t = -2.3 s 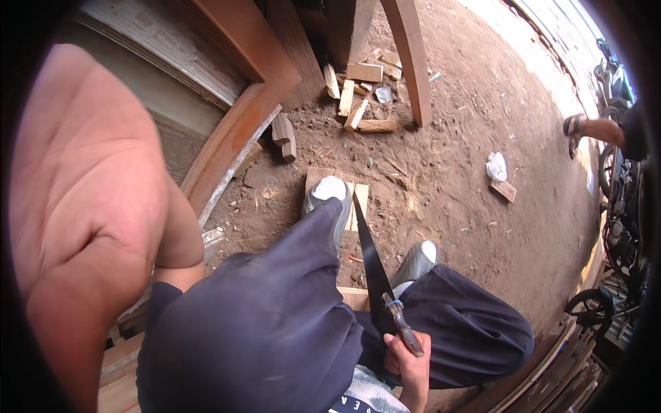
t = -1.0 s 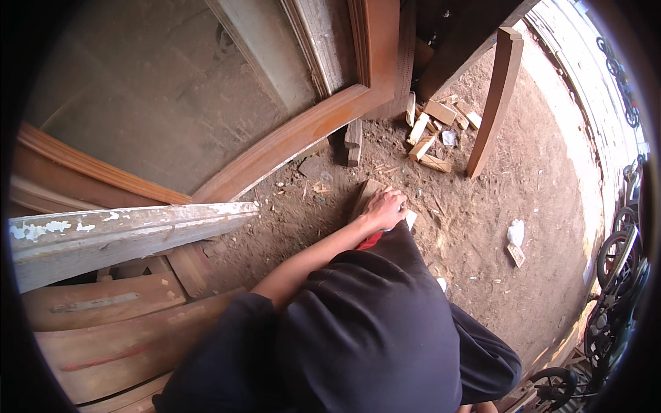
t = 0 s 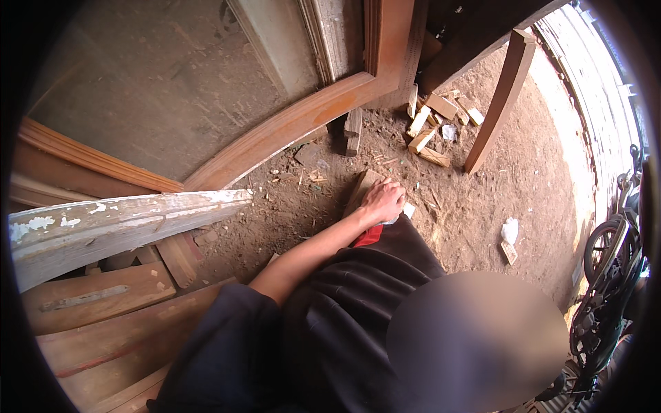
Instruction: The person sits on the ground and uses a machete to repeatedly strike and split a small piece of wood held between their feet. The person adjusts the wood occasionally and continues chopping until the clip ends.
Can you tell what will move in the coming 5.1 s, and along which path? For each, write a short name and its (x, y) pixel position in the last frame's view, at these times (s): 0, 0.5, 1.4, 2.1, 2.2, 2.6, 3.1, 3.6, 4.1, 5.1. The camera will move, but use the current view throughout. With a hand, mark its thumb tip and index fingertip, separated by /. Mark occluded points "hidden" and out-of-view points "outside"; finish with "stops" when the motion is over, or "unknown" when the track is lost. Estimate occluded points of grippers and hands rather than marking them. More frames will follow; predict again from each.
hand saw with dark blade and brown handle: hidden hidden (397, 286) (397, 293) (402, 298) (400, 294) (403, 283) (400, 297) (405, 288) (400, 303)
left hand: (402, 197)/(398, 198) (400, 200)/(397, 198) (392, 201)/(390, 195) (390, 202)/(388, 194) (391, 201)/(389, 194) (391, 202)/(389, 195) (391, 202)/(389, 194) (388, 199)/(385, 191) stops
right hand: (406, 345)/(406, 355) (404, 346)/(405, 357) (381, 337)/(383, 351) (380, 340)/(380, 355) (382, 348)/(383, 363) (381, 339)/(381, 355) (384, 326)/(385, 341) (383, 345)/(384, 360) (387, 337)/(389, 353) (384, 350)/(387, 366)

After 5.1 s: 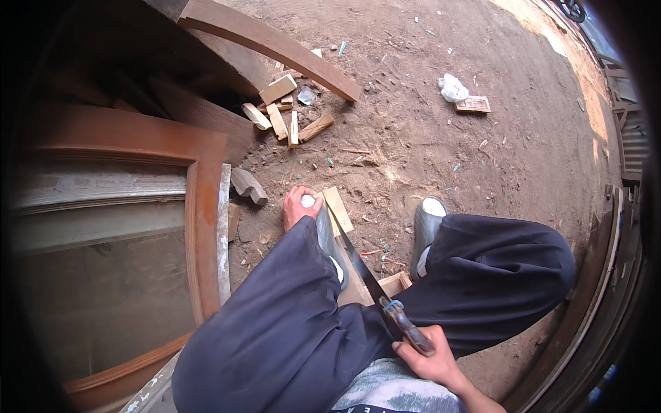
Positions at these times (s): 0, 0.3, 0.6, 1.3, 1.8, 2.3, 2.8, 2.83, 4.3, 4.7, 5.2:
hand saw with dark blade and brown handle: (374, 287) (361, 266) (361, 263) (367, 270) (366, 267) (378, 286) (371, 271) (366, 266) (377, 283) (377, 282) (367, 264)
right hand: (392, 338)/(410, 349) (383, 317)/(400, 328) (383, 307)/(399, 317) (388, 319)/(403, 330) (382, 315)/(399, 326) (398, 339)/(413, 351) (393, 320)/(409, 331) (388, 313)/(403, 324) (395, 335)/(410, 346) (396, 334)/(414, 345) (387, 312)/(400, 323)

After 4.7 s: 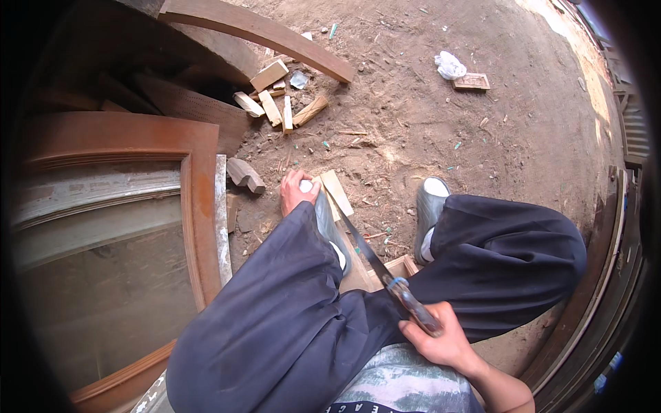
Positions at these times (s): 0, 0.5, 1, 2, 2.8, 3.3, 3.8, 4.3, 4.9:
hand saw with dark blade and brown handle: (378, 268) (368, 250) (368, 251) (378, 268) (359, 246) (360, 241) (364, 238) (356, 248) (358, 236)
right hand: (400, 322)/(419, 333) (390, 300)/(404, 311) (381, 302)/(402, 313) (405, 332)/(422, 343) (378, 298)/(398, 308) (378, 292)/(397, 303) (387, 286)/(405, 296) (367, 296)/(381, 308) (372, 294)/(391, 303)

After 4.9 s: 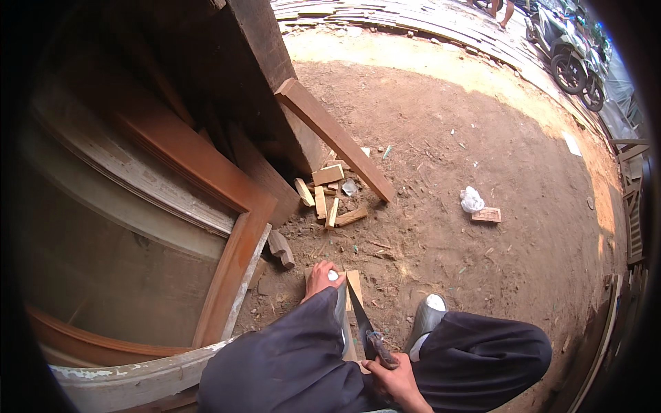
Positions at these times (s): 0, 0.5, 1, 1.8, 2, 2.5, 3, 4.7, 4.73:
hand saw with dark blade and brown handle: (364, 322) (365, 325) (365, 331) (372, 336) stops
left hand: (342, 276)/(335, 273) (341, 278)/(334, 274) (343, 278)/(336, 274) (341, 268)/(318, 235) (344, 270)/(319, 231) (322, 254)/(323, 270) (339, 270)/(354, 269) (328, 287)/(336, 256) (328, 287)/(337, 255)
right hand: (364, 366)/(377, 377) (371, 371)/(386, 381) (376, 378)/(387, 388) (407, 337)/(420, 288) (385, 334)/(387, 277) (357, 254)/(370, 266) (362, 244)/(343, 258) (329, 260)/(330, 289) (330, 261)/(328, 289)

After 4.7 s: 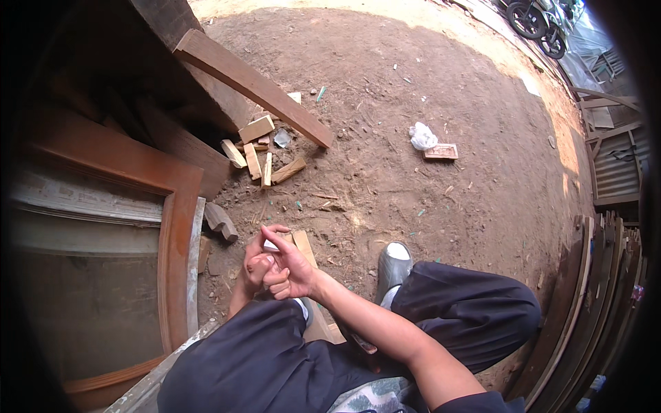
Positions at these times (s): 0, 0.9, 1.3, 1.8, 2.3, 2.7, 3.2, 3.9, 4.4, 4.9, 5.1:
left hand: (270, 262)/(274, 221) (241, 245)/(245, 224) (245, 252)/(244, 258) (228, 240)/(251, 276) (238, 238)/(251, 269) (237, 229)/(257, 266) (222, 223)/(259, 255) (238, 239)/(234, 231) (251, 234)/(254, 234) (248, 237)/(255, 222) (256, 235)/(257, 218)
right hand: (267, 229)/(270, 264) (295, 230)/(295, 225) (298, 234)/(302, 230) (265, 279)/(251, 245) (259, 270)/(246, 245) (271, 265)/(254, 242) (263, 273)/(255, 253) (289, 234)/(276, 215) (309, 224)/(308, 222) (300, 216)/(284, 217) (319, 205)/(301, 191)

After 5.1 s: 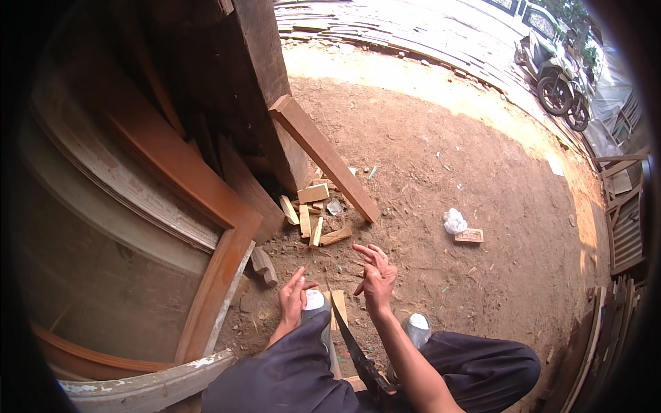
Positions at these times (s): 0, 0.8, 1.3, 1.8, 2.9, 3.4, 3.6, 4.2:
left hand: (301, 284)/(304, 270) (282, 246)/(311, 259) (297, 234)/(322, 223) (315, 265)/(320, 266) (325, 291)/(325, 291) (318, 280)/(318, 280) stops
right hand: (367, 268)/(354, 254) (287, 270)/(297, 297) (306, 282)/(307, 305) (403, 386)/(402, 376) (353, 393)/(367, 407) (353, 396)/(368, 407) (363, 399)/(377, 409) (361, 392)/(375, 402)

